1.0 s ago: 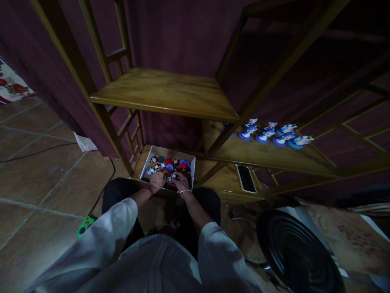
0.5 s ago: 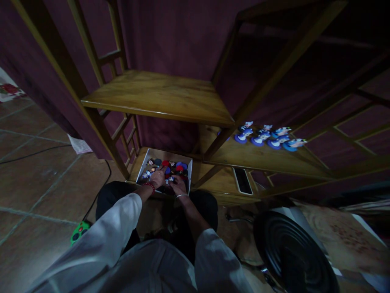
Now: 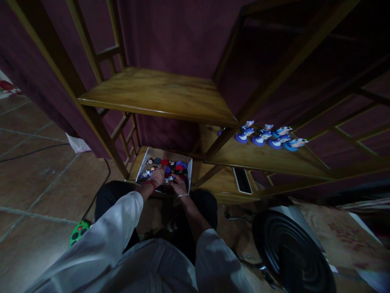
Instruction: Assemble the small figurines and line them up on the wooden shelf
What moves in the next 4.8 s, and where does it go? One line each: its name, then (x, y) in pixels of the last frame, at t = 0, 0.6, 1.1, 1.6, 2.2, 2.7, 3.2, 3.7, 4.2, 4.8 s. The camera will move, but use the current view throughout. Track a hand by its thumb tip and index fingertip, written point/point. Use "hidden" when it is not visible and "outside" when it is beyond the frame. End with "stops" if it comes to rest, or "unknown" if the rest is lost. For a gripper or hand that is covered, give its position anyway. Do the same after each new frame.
left hand: (166, 185)/(167, 166) (169, 184)/(166, 168) (166, 176)/(166, 170) (165, 175)/(166, 172) (167, 178)/(165, 175) stops

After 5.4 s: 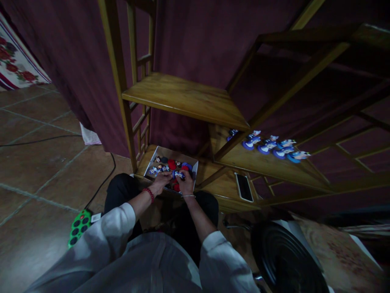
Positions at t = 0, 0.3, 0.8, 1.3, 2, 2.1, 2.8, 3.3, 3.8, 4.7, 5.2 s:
white and blue figurine with a round blue base: (179, 174) (179, 174) (176, 176) (175, 176) (176, 176) (176, 176) (177, 173) (178, 170) (181, 168) (184, 170) (186, 167)
left hand: (175, 176)/(174, 174) (175, 175)/(175, 175) (172, 177)/(172, 176) (171, 178)/(169, 177) (171, 178)/(170, 177) (171, 178)/(170, 177) (174, 177)/(173, 175) (176, 172)/(175, 171) (181, 172)/(180, 172) (185, 176)/(182, 175) (188, 172)/(187, 167)
right hand: (178, 176)/(179, 173) (178, 176)/(177, 172) (177, 176)/(175, 173) (176, 177)/(174, 175) (176, 177)/(174, 174) (177, 178)/(174, 174) (178, 175)/(175, 169) (180, 174)/(179, 168) (180, 173)/(182, 164) (184, 173)/(183, 166) (188, 172)/(188, 164)

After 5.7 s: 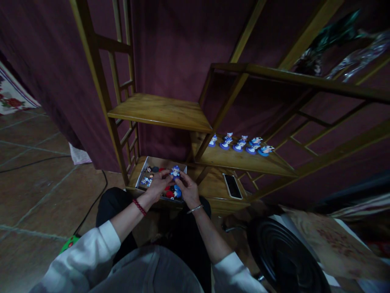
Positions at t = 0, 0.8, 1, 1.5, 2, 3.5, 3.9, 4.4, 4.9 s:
white and blue figurine with a round blue base: (175, 172) (195, 178) (204, 177) (221, 168) (224, 157) (218, 149) stops
left hand: (176, 175)/(175, 173) (197, 185)/(195, 178) (205, 184)/(205, 177) (215, 174)/(220, 169) (217, 165)/(224, 159) (218, 156)/(218, 152) (218, 156)/(217, 150) (218, 156)/(217, 149) (217, 157)/(218, 152)
right hand: (176, 180)/(178, 172) (195, 188)/(198, 179) (204, 187)/(206, 177) (222, 177)/(224, 168) (224, 164)/(227, 156) (216, 154)/(218, 143) (215, 156)/(215, 146) (216, 155)/(215, 145) (217, 152)/(215, 145)

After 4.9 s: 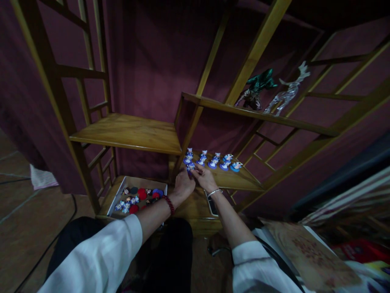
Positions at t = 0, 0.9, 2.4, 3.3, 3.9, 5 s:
left hand: (191, 176)/(192, 171) (192, 186)/(194, 177) (192, 187)/(193, 180) (191, 190)/(194, 187) (186, 198)/(191, 192) (144, 215)/(149, 208)
right hand: (191, 170)/(190, 163) (191, 169)/(190, 167) (193, 170)/(192, 165) (197, 181)/(195, 177) (190, 194)/(188, 189) (149, 208)/(145, 202)

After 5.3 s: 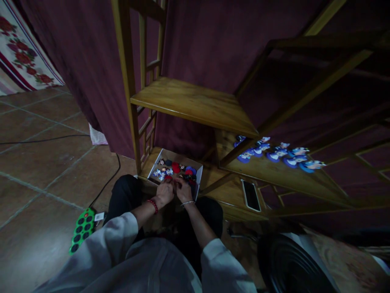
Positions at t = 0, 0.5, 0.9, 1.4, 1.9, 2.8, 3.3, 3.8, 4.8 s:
white figurine with a round red base: (166, 178) (166, 178) (166, 178) (166, 178) (166, 177) (168, 177) (168, 176) (168, 176) (175, 175)
left hand: (172, 190)/(174, 186) (162, 184)/(164, 180) (162, 184)/(164, 181) (162, 184)/(163, 180) (162, 184)/(164, 180) (161, 178)/(162, 174) (161, 179)/(161, 176) (162, 177)/(164, 175) (175, 178)/(174, 177)

